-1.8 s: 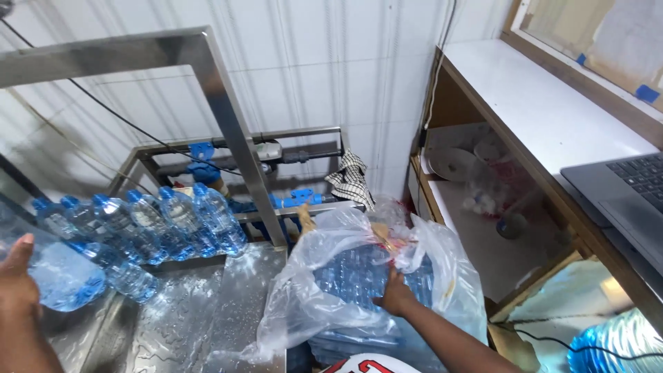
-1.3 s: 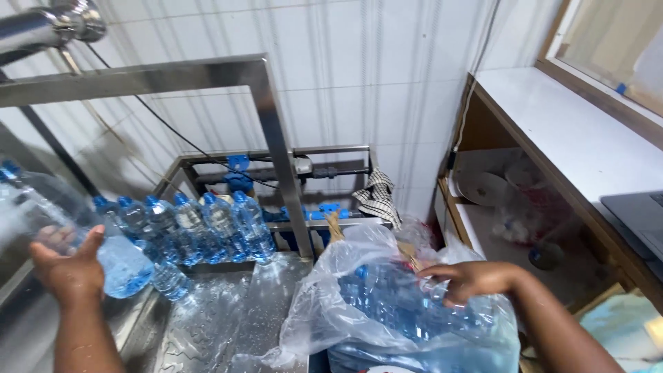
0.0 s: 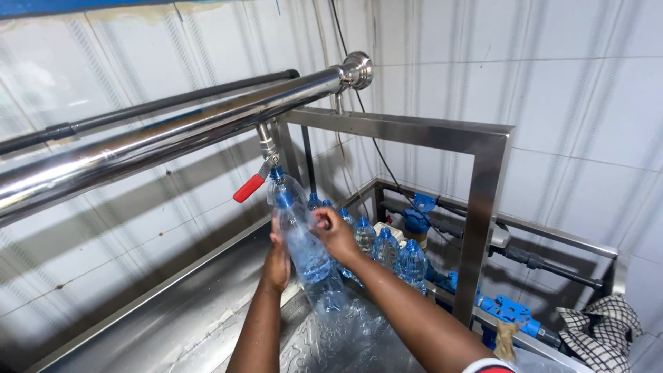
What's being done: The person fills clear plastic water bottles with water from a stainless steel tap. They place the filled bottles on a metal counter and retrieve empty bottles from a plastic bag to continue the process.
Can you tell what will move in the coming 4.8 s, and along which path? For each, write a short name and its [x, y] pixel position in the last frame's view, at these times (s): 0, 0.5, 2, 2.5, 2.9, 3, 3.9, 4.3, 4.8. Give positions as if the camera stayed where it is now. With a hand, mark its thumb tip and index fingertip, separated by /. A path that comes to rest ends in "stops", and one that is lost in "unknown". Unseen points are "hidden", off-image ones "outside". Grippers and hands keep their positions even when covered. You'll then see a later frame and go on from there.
clear plastic bottle with blue neck: [295, 212] [294, 215] [290, 223] [290, 222] [289, 222] [289, 222] [290, 222] [291, 221] [300, 228]
clear plastic bottle with blue neck: [309, 252] [304, 257] [270, 282] [267, 290] [270, 286] [271, 285] [277, 278] [278, 277] [255, 243]
left hand: [268, 230]/[273, 209] [263, 230]/[278, 213] [296, 293]/[250, 265] [297, 293]/[257, 267] [293, 290]/[252, 273] [295, 288]/[253, 272] [299, 285]/[259, 270] [301, 283]/[260, 268] [277, 250]/[242, 247]
right hand: [307, 232]/[313, 216] [297, 229]/[300, 199] [270, 236]/[291, 211] [271, 235]/[292, 208] [271, 235]/[289, 206] [271, 235]/[289, 206] [274, 235]/[288, 208] [271, 237]/[289, 210] [280, 237]/[300, 214]

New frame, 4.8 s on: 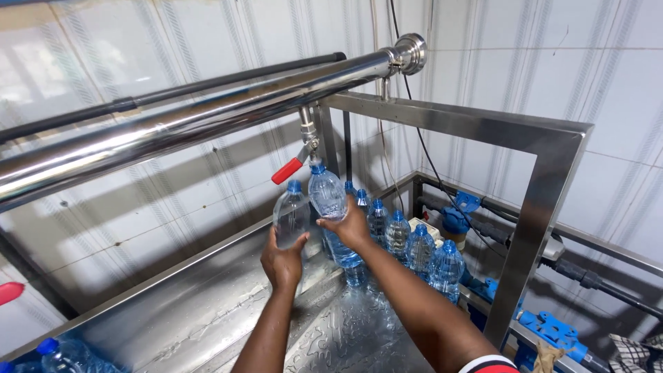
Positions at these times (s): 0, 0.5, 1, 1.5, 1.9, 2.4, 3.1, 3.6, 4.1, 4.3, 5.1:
clear plastic bottle with blue neck: [334, 216] [373, 222] [367, 230] [361, 235] [371, 316] stops
clear plastic bottle with blue neck: [290, 226] [326, 211] [323, 216] [324, 215] [325, 212] [327, 205] [324, 213] [328, 219] [332, 203] [321, 197] [328, 205]
clear plastic bottle with blue neck: hidden hidden hidden hidden hidden hidden outside outside [331, 243] [338, 233] [347, 261]
left hand: [310, 235]/[277, 228] [340, 205]/[323, 198] [343, 216]/[318, 206] [342, 215]/[318, 205] [344, 214]/[322, 209] [343, 212]/[322, 201] [338, 217]/[318, 207] [325, 217]/[323, 202] [324, 245]/[326, 202] [323, 232]/[320, 203] [376, 279]/[341, 248]
right hand: [314, 223]/[335, 202] [356, 266]/[374, 247] [353, 274]/[374, 261] [346, 284]/[363, 272] [360, 293]/[368, 291] outside outside outside [339, 288]/[349, 237] [362, 217]/[361, 210] [310, 222]/[329, 193]

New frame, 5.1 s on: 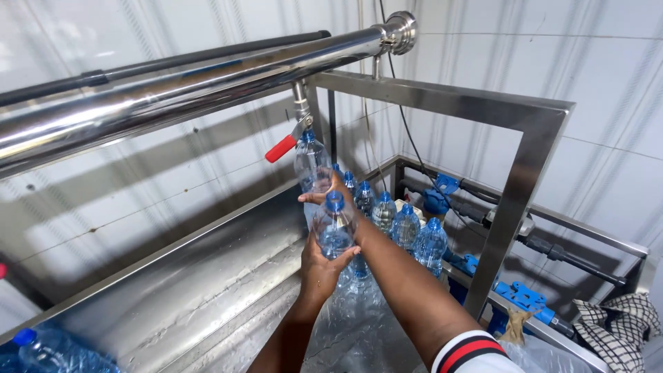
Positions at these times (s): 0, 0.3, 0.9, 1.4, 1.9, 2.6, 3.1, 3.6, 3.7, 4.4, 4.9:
clear plastic bottle with blue neck: [315, 181] [319, 192] [317, 191] [316, 190] [313, 193] [314, 192] [313, 192] [313, 193] [313, 191] [314, 192] [337, 199]
clear plastic bottle with blue neck: [335, 233] [305, 302] [284, 337] [278, 333] [280, 278] [292, 271] [294, 271] [292, 271] [292, 269] [288, 237] [291, 185]
left hand: [363, 249]/[329, 222] [326, 313]/[287, 280] [307, 347]/[288, 331] [300, 340]/[281, 331] [290, 281]/[272, 263] [300, 269]/[289, 254] [307, 270]/[290, 254] [303, 268]/[292, 256] [300, 265]/[293, 255] [308, 241]/[282, 227] [304, 201]/[274, 184]
right hand: [298, 197]/[315, 171] [300, 194]/[318, 180] [298, 193]/[317, 175] [299, 193]/[315, 176] [295, 195]/[316, 175] [295, 197]/[312, 176] [295, 197]/[311, 176] [295, 196]/[312, 176] [296, 197]/[311, 175] [300, 197]/[311, 174] [327, 211]/[344, 187]

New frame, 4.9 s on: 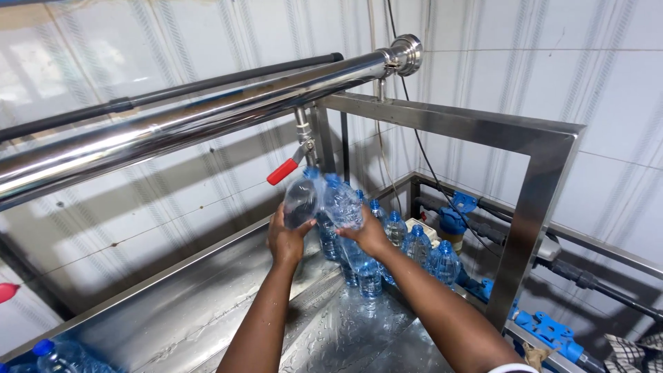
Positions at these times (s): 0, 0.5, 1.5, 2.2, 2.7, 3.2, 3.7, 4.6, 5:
clear plastic bottle with blue neck: [346, 220] [379, 279] [383, 283] [391, 302] stops
clear plastic bottle with blue neck: [300, 205] [325, 212] [322, 214] [325, 208] [321, 214] [318, 214] [324, 213] [329, 213] [333, 215]
clear plastic bottle with blue neck: hidden hidden hidden hidden hidden hidden outside outside [434, 298]
left hand: [313, 221]/[284, 204] [348, 206]/[316, 198] [337, 213]/[311, 201] [342, 211]/[316, 202] [336, 212]/[311, 207] [335, 215]/[307, 208] [341, 212]/[313, 207] [345, 212]/[314, 203] [354, 215]/[316, 204]
right hand: [336, 232]/[354, 207] [366, 289]/[392, 273] [369, 295]/[396, 298] outside outside outside outside outside [423, 338]/[431, 283]

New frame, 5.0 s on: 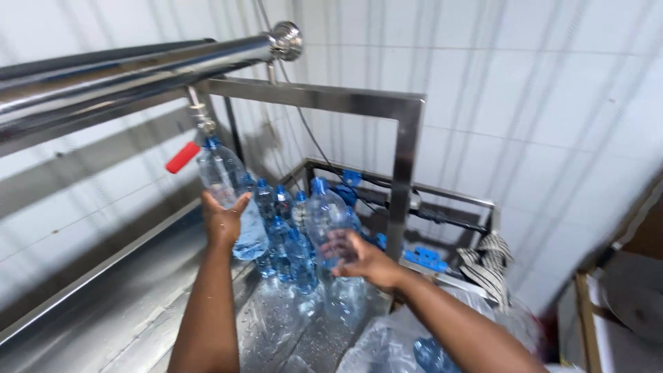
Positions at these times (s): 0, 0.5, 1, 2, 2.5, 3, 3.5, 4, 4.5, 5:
clear plastic bottle with blue neck: [232, 199] [229, 199] [227, 200] [227, 200] [226, 199] [227, 199] [227, 200] [227, 200] [225, 202] [201, 232]
clear plastic bottle with blue neck: [336, 243] [264, 191] [258, 192] [258, 191] [258, 192] [259, 191] [259, 191] [264, 193] [271, 185] [229, 195]
left hand: [254, 194]/[211, 192] [246, 193]/[208, 190] [246, 193]/[219, 190] [247, 193]/[217, 189] [246, 191]/[217, 188] [243, 195]/[216, 188] [244, 194]/[215, 189] [245, 193]/[217, 188] [245, 195]/[211, 188] [216, 228]/[182, 225]
right hand: [332, 277]/[331, 234] [256, 214]/[268, 183] [249, 212]/[260, 185] [248, 210]/[261, 183] [248, 212]/[260, 185] [249, 212]/[260, 184] [251, 212]/[261, 184] [251, 211]/[261, 185] [271, 203]/[279, 171] [217, 214]/[235, 178]

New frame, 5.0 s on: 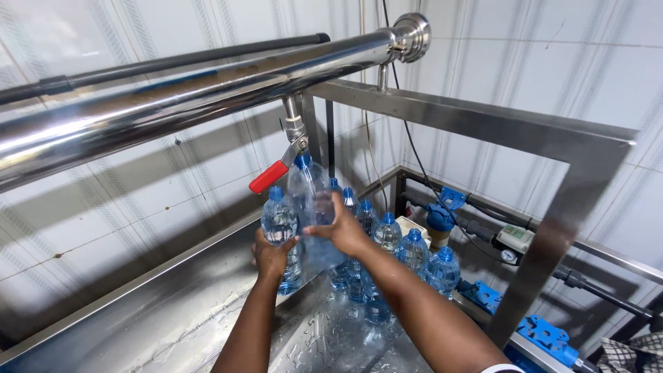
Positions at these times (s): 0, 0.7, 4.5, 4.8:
clear plastic bottle with blue neck: [282, 238] [294, 259] [305, 265] [305, 265]
left hand: [296, 238]/[266, 226] [300, 243]/[283, 236] [327, 203]/[329, 197] [326, 204]/[323, 199]
right hand: [297, 234]/[323, 193] [303, 231]/[313, 204] outside outside

